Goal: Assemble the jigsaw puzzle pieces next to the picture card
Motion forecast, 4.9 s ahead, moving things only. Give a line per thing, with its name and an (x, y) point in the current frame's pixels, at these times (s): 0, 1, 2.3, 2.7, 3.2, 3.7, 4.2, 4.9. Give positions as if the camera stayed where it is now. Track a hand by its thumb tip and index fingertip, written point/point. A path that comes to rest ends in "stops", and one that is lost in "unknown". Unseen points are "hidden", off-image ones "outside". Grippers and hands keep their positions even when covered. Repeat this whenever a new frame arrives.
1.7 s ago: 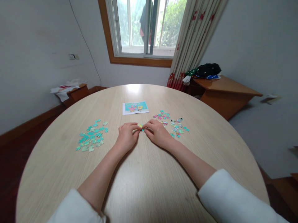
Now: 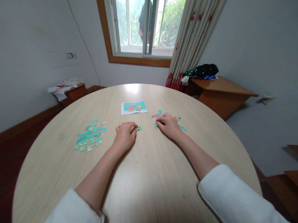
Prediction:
small multicolored puzzle piece: (156, 122) (154, 123) (150, 123) (149, 124) (152, 126) stops
right hand: (157, 122)/(155, 123) (156, 123)/(152, 124) (152, 126)/(148, 124) (150, 126)/(147, 125) (173, 117)/(169, 117) (170, 119)/(167, 118) (152, 128)/(151, 125) (152, 128)/(152, 127)

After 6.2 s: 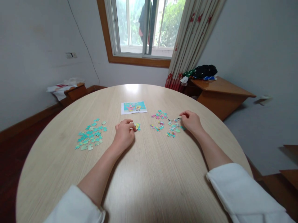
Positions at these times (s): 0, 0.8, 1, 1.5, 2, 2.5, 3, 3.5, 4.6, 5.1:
right hand: (182, 116)/(179, 117) (162, 129)/(161, 127) (163, 127)/(161, 126) (170, 122)/(167, 123) (181, 117)/(176, 115) (183, 119)/(176, 118) (185, 120)/(178, 118) (182, 119)/(176, 118) (170, 123)/(170, 115) (162, 125)/(160, 123)

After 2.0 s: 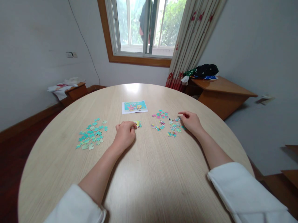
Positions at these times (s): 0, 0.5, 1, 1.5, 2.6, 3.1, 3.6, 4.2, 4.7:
right hand: (182, 117)/(177, 114) (184, 118)/(177, 118) (186, 119)/(178, 118) (183, 118)/(177, 117) (171, 123)/(171, 115) (163, 124)/(161, 122) (165, 122)/(163, 122) (164, 123)/(165, 122) (167, 121)/(166, 123)

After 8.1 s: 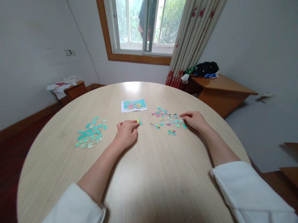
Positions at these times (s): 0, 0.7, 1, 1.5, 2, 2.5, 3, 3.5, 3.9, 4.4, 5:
right hand: (185, 118)/(179, 117) (182, 120)/(177, 119) (178, 121)/(174, 121) (179, 120)/(173, 120) (178, 118)/(172, 116) (173, 117)/(169, 117) (172, 118)/(168, 118) (172, 118)/(168, 114) (172, 117)/(170, 114) (167, 114)/(168, 113) (166, 111)/(169, 110)

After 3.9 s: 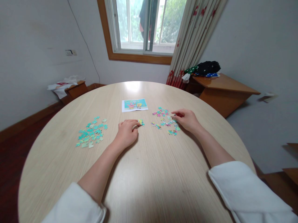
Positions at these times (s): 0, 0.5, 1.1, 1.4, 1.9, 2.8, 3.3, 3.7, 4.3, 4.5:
teal puzzle piece with black marking: (173, 115) (170, 113) (170, 112) (169, 112) (167, 113) (162, 114) (149, 122) stops
right hand: (173, 116)/(171, 114) (168, 113)/(169, 112) (167, 111)/(170, 109) (167, 111)/(166, 110) (165, 113)/(167, 113) (160, 116)/(162, 115) (150, 126)/(148, 124) (149, 128)/(146, 126) (149, 124)/(148, 125) (150, 123)/(148, 125)

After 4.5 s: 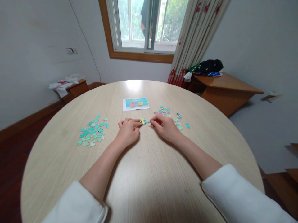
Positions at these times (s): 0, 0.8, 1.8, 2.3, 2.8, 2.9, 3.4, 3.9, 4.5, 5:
right hand: (152, 122)/(149, 123) (152, 123)/(147, 122) (148, 127)/(146, 128) (147, 127)/(145, 129) (146, 128)/(144, 130) (147, 128)/(144, 130) (146, 128)/(141, 126) (147, 128)/(143, 127) (149, 127)/(143, 127) (153, 126)/(144, 124)

